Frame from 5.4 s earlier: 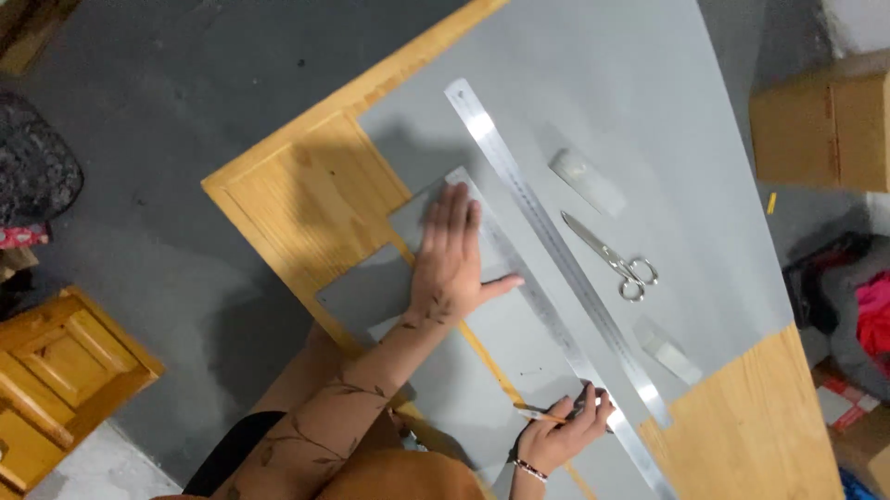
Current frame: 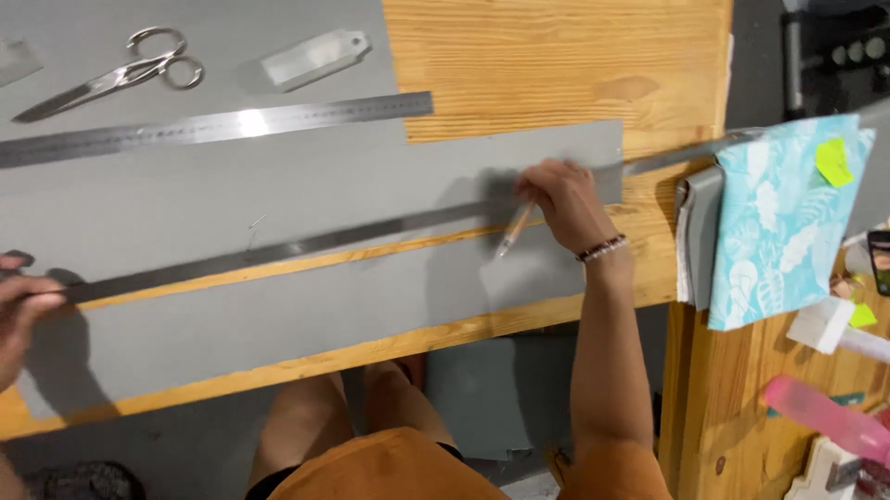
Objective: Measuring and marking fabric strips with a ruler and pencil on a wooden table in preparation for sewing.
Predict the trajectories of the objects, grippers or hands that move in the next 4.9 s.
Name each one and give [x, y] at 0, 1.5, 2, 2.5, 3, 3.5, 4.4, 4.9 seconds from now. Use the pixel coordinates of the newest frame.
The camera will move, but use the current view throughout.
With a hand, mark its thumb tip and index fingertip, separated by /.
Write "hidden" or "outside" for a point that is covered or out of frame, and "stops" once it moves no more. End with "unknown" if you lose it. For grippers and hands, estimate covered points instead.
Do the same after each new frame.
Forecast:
long steel ruler: [375, 229] [289, 258] [162, 311] [163, 304] [285, 258] [283, 256] [271, 246] [271, 248]
orange pencil with clear cap: [519, 222] [490, 234] [474, 241] [459, 247] [446, 252] [442, 248] [278, 247] [261, 239]
right hand: [528, 177]/[520, 194] [474, 206]/[479, 192] unknown

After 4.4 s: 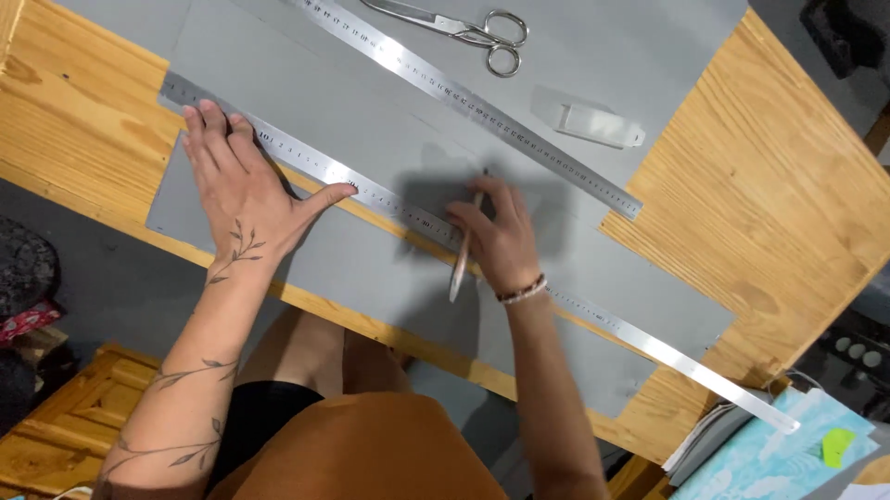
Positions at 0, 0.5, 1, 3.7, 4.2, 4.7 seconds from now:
long steel ruler: [473, 250] [478, 253] [471, 249] hidden hidden [491, 266]
orange pencil with clear cap: [464, 247] [459, 233] [489, 259] [667, 364] [664, 367] [627, 359]
right hand: [465, 213]/[462, 208] [461, 198]/[460, 203] [487, 216]/[484, 213] [625, 326]/[631, 326] [627, 325]/[630, 327] [629, 333]/[628, 325]

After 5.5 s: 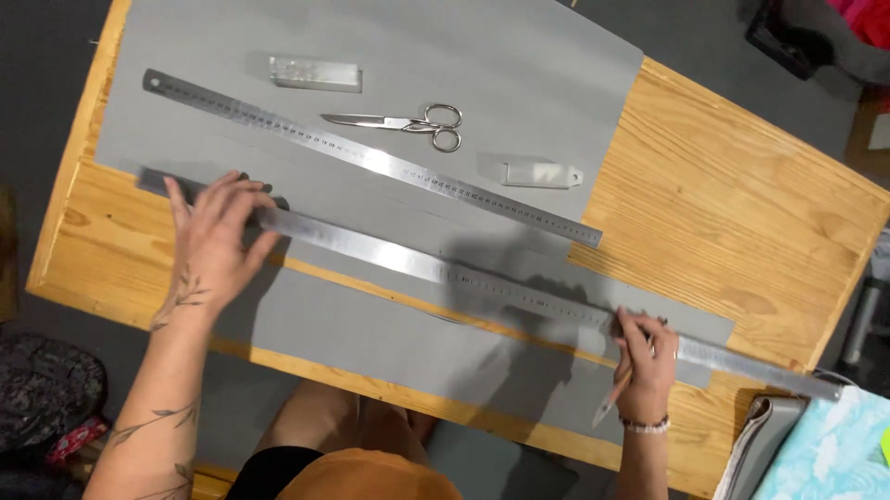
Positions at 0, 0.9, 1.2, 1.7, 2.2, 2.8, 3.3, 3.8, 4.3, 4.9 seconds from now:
long steel ruler: [494, 287] [516, 185] [512, 177] [500, 175] [511, 169] stops
shorter steel ruler: [375, 161] [375, 161] [375, 161] [375, 161] [375, 161] [374, 179] [393, 205] [566, 280] [563, 299] [559, 298]
orange pencil with clear cap: [620, 383] [607, 243] [603, 235] [465, 225] [464, 259] [503, 230] [563, 338] [570, 440] [577, 422] [600, 443]
left hand: [278, 230]/[271, 207] [295, 104]/[285, 85] [317, 103]/[298, 62] [378, 97]/[353, 80] [374, 105]/[364, 91] [375, 171]/[366, 147] [477, 219]/[466, 214] [625, 389]/[631, 362] [609, 377]/[636, 315] [602, 376]/[622, 314]
right hand: [618, 325]/[612, 305] [612, 208]/[613, 190] [611, 202]/[612, 182] [482, 184]/[483, 167] [481, 223]/[480, 210] [501, 207]/[511, 191] [592, 302]/[587, 298] [572, 399]/[604, 396] [577, 395]/[602, 392] [615, 418]/[615, 401]

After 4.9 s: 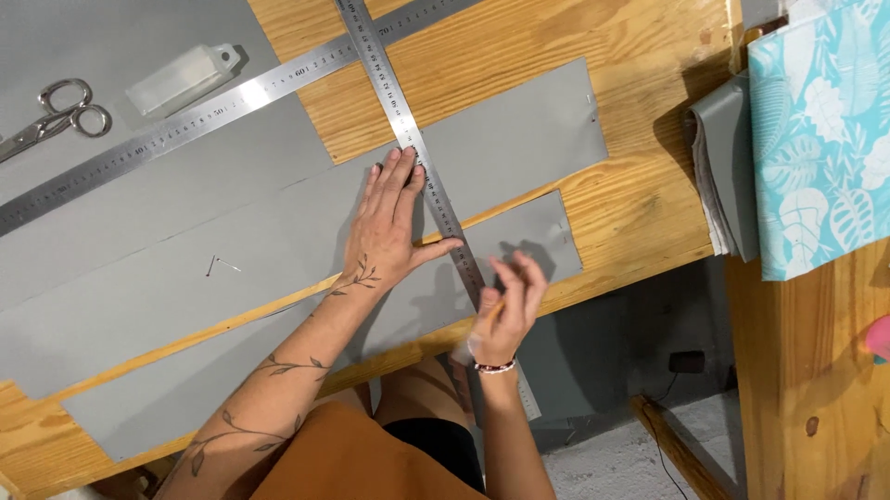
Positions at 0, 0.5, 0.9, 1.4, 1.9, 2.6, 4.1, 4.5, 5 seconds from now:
shorter steel ruler: [427, 178] [428, 177] [427, 176] [428, 176] [427, 175] [428, 170] [420, 161] [420, 163] [421, 170]
orange pencil with clear cap: [489, 314] [522, 253] [532, 248] [530, 243] [533, 240] [528, 222] [442, 196] [539, 261] [501, 349]
left hand: [465, 242]/[423, 168] [466, 242]/[426, 169] [466, 243]/[427, 168] [467, 243]/[427, 168] [467, 243]/[426, 170] [467, 245]/[424, 168] [455, 244]/[422, 172] [459, 240]/[420, 168] [396, 201]/[406, 173]
right hand: [486, 281]/[490, 258] [478, 220]/[486, 224] [489, 217]/[493, 224] [488, 216]/[494, 222] [491, 217]/[497, 221] [482, 219]/[492, 219] [423, 158]/[418, 163] [517, 211]/[511, 212] [503, 313]/[507, 311]

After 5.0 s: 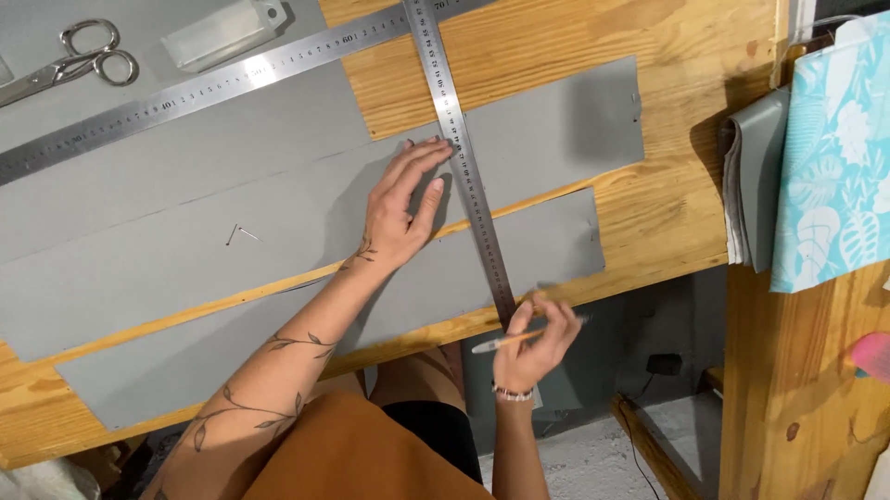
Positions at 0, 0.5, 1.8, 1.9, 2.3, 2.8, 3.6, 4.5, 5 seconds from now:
shorter steel ruler: [460, 150] [444, 170] [408, 194] stops
orange pencil with clear cap: [523, 336] [487, 382] [466, 373] stops
left hand: [440, 178]/[454, 150] [458, 223]/[458, 185] [454, 303]/[437, 247] stops
right hand: [528, 301]/[532, 299] [486, 348]/[501, 327] [458, 344]/[468, 326] stops

